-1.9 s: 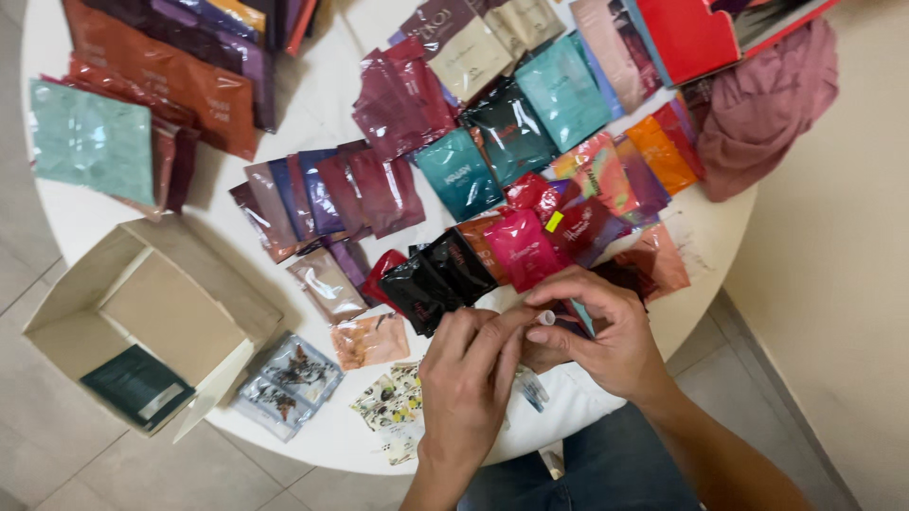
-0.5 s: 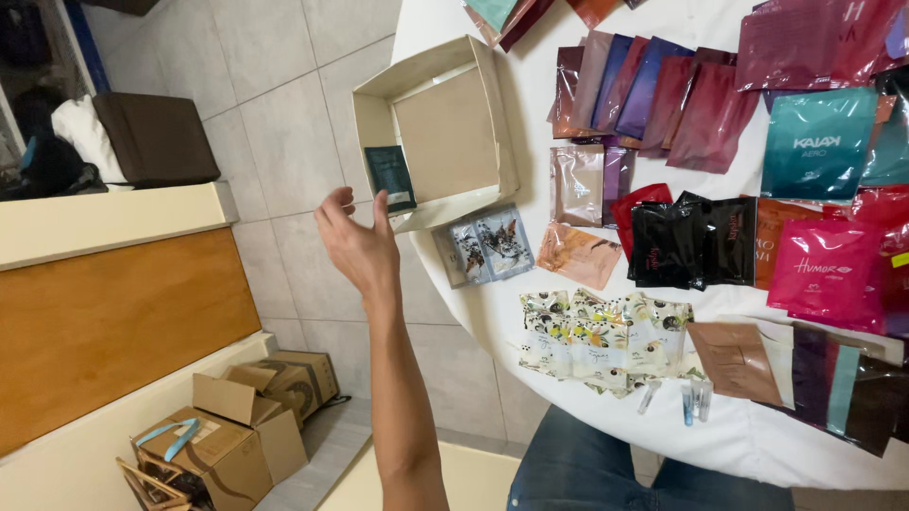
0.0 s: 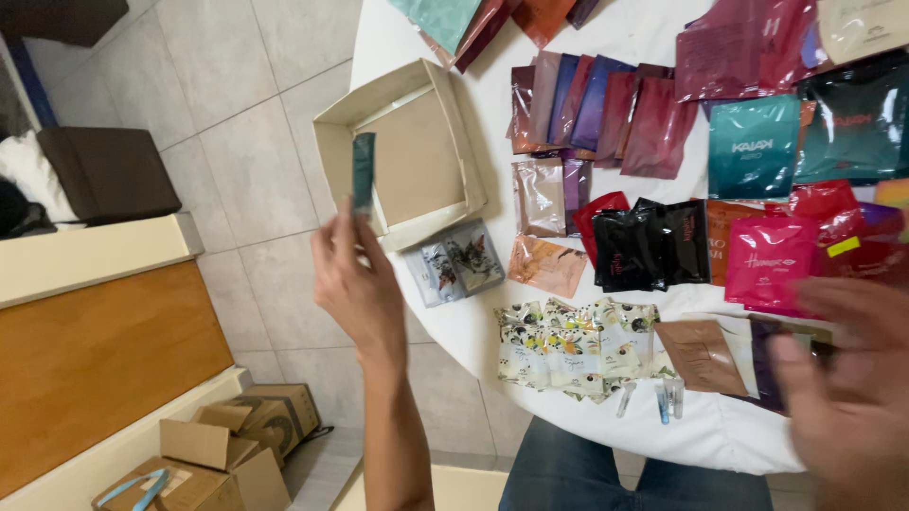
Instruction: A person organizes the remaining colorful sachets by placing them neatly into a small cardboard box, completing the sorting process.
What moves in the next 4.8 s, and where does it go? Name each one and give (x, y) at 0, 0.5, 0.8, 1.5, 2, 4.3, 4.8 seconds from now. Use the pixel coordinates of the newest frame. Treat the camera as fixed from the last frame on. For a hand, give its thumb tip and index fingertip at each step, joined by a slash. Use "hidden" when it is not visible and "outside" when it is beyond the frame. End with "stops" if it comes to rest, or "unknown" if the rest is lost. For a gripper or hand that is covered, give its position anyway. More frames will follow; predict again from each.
small cream cardboard box: (401, 156) (401, 156) (401, 156) (401, 156) (386, 151) (390, 179) (373, 359)
teal Kaiak sachet: (364, 170) (699, 277) (740, 207) (725, 138) stops
pink cloth: outside outside outside hidden hidden hidden (402, 303)
left hand: (361, 223)/(353, 204) (707, 370)/(707, 329) (668, 357)/(675, 334) (579, 304)/(570, 275) (424, 231)/(433, 222) (349, 276)/(350, 274) (296, 461)/(289, 464)

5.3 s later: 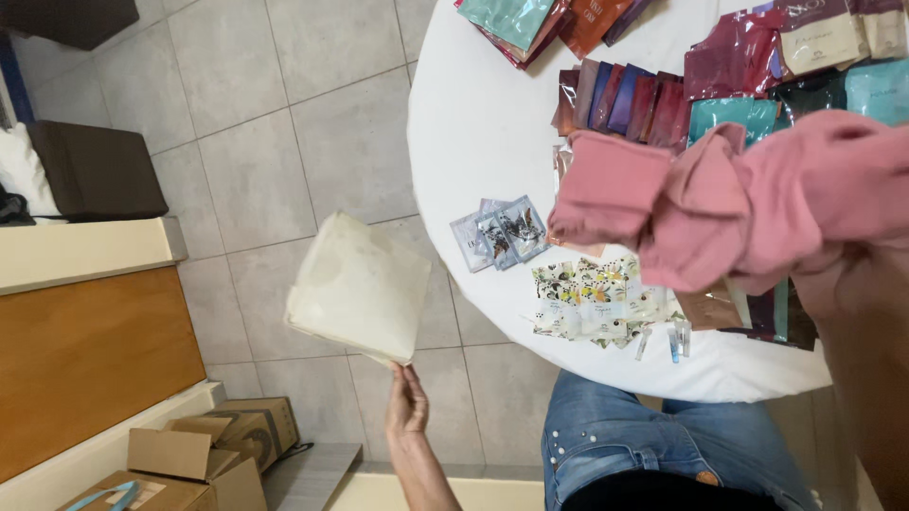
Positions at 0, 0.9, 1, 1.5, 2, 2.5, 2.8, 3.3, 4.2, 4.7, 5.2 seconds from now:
small cream cardboard box: (359, 288) (455, 125) (463, 121) (492, 160) (479, 159) (491, 152) stops
pink cloth: (724, 206) (458, 112) (449, 140) outside outside outside stops
stack of white floral sachets: (596, 301) (596, 301) (596, 301) (596, 301) (596, 301) (596, 301) (598, 304) (595, 298) (618, 310) (624, 311) (635, 278)
left hand: (390, 366)/(396, 357) (424, 197)/(427, 194) (427, 194)/(430, 190) (445, 216)/(439, 206) (454, 225)/(451, 217) (514, 273)/(476, 259) (573, 307)/(532, 297) (637, 301)/(575, 288) (643, 320)/(600, 263) (654, 313)/(619, 269) (661, 277)/(636, 225)
right hand: (853, 195)/(824, 151) (461, 159)/(454, 117) (463, 157)/(445, 133) outside outside (886, 296)/outside (672, 317)/(683, 300) (629, 307)/(653, 271) (633, 322)/(635, 264) (625, 312)/(635, 262) (629, 277)/(648, 227)

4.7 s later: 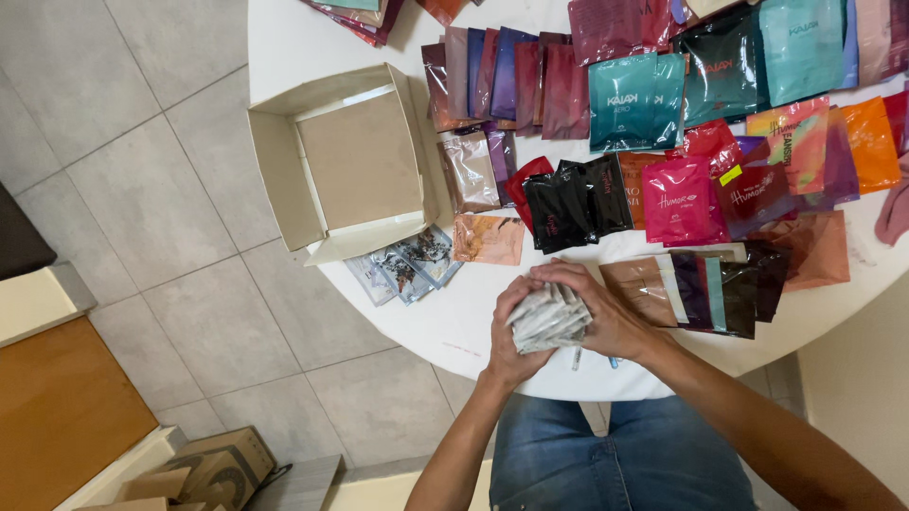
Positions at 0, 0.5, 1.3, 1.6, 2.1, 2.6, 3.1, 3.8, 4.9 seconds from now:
stack of white floral sachets: (548, 318) (550, 286) (361, 110) (381, 119) (386, 110) (388, 96) (379, 90) (373, 83) (342, 97)
left hand: (573, 333)/(525, 287) (566, 307)/(526, 244) (374, 134)/(310, 87) (386, 142)/(313, 84) (408, 140)/(328, 90) (404, 128)/(335, 84) (403, 112)/(334, 83) (386, 110)/(328, 81) (389, 120)/(331, 80)
right hand: (541, 336)/(542, 276) (532, 305)/(543, 243) (375, 137)/(344, 68) (392, 141)/(396, 54) (410, 123)/(393, 68) (411, 145)/(385, 51) (397, 104)/(395, 76) (383, 102)/(323, 20) unknown

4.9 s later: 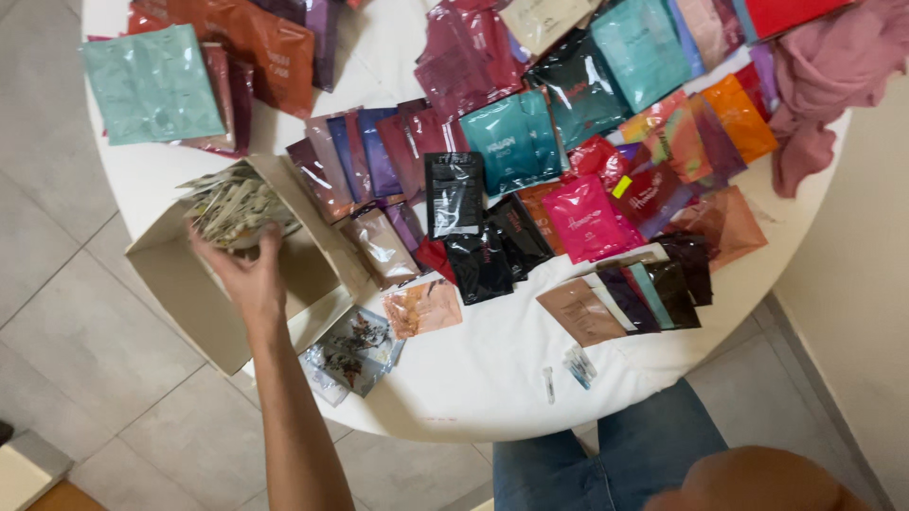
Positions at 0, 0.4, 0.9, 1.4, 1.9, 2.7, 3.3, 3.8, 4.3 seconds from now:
stack of white floral sachets: (234, 207) (234, 222) (219, 202) (236, 205) (233, 201) (226, 215) (233, 215) (259, 220) (251, 217)
bunch of blue-grey printed sachets: (351, 355) (351, 355) (351, 355) (351, 355) (351, 355) (351, 355) (351, 355) (375, 323) (383, 332)
left hand: (276, 229)/(200, 211) (259, 246)/(185, 237) (252, 220)/(216, 207) (289, 221)/(201, 203) (277, 228)/(196, 205) (261, 224)/(141, 210) (260, 223)/(206, 231) (278, 231)/(221, 213) (263, 230)/(210, 207)

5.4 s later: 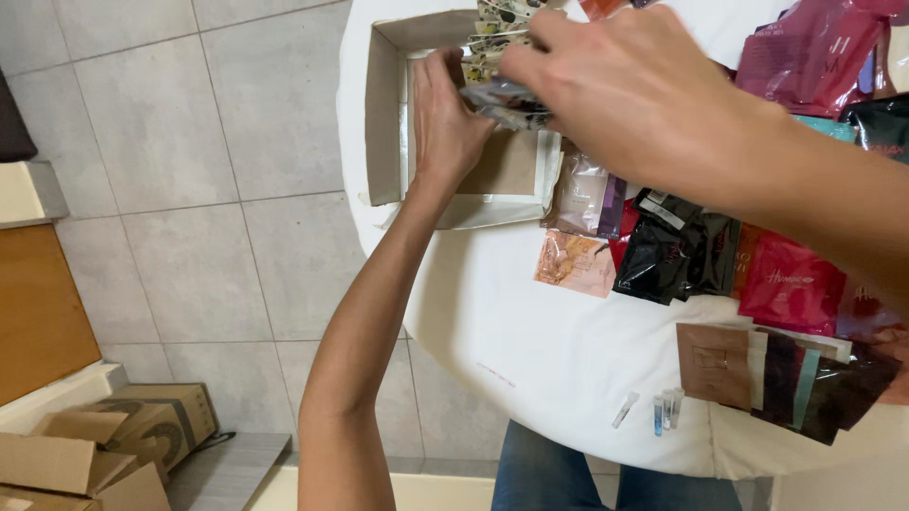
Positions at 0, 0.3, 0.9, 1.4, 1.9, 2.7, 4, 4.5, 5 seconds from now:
stack of white floral sachets: (501, 35) (501, 35) (512, 35) (523, 40) (543, 26) (532, 29) stops
bunch of blue-grey printed sachets: (507, 102) (472, 107) (510, 98) (513, 97) (534, 91) (520, 90) (523, 90) (518, 90) (514, 85)
black sachet with barcode: (668, 207) (668, 207) (668, 207) (668, 207) (668, 207) (668, 207) (682, 175) (697, 172) (528, 124)
peach patterned sachet: (575, 263) (575, 263) (575, 263) (575, 263) (575, 263) (567, 278) stops
left hand: (505, 100)/(459, 50) (488, 153)/(463, 63) (532, 122)/(455, 53) (528, 125)/(468, 41) (557, 124)/(523, 49) (547, 99)/(483, 41) (536, 101)/(488, 75) (533, 102)/(483, 75) (480, 138)/(472, 80)
right hand: (553, 115)/(535, 69) (491, 122)/(499, 125) (544, 153)/(523, 16) (541, 134)/outside (529, 119)/outside (598, 300)/(581, 275) (721, 187)/(706, 157) (720, 166)/(709, 142) (519, 111)/(516, 96)

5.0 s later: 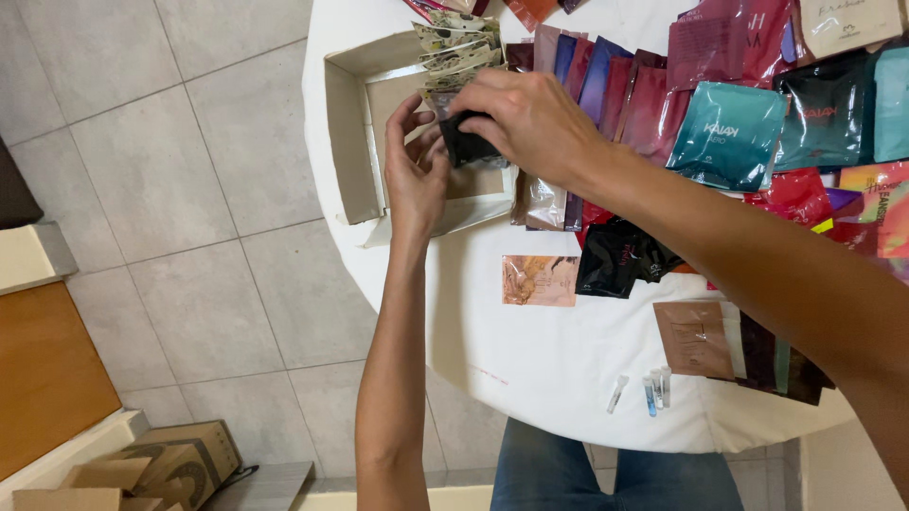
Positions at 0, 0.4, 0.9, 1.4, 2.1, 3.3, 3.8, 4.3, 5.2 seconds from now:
black sachet with barcode: (470, 138) (483, 139) (488, 131) (493, 131) hidden hidden hidden hidden hidden
bunch of black sachets: (622, 258) (622, 258) (626, 246) (662, 250) (451, 148) (479, 150) (481, 148) (482, 151) (490, 122)
small red sachet: (592, 220) (592, 220) (592, 220) (592, 220) (592, 220) (592, 220) (592, 220) (592, 220) (629, 248)
left hand: (435, 154)/(418, 102) (487, 156)/(464, 171) (494, 141)/(488, 166) (474, 152)/(450, 140) (393, 166)/(380, 151) (482, 197)/(433, 117) (483, 179)/(429, 106) (496, 183)/(439, 141) (495, 155)/(454, 110)
right hand: (461, 127)/(454, 113) (507, 146)/(521, 89) (607, 269)/(676, 213) (642, 266)/(684, 226) (469, 167)/(485, 116) (558, 170)/(577, 129) (576, 179)/(600, 140) (521, 195)/(542, 155) (636, 249)/(630, 213)

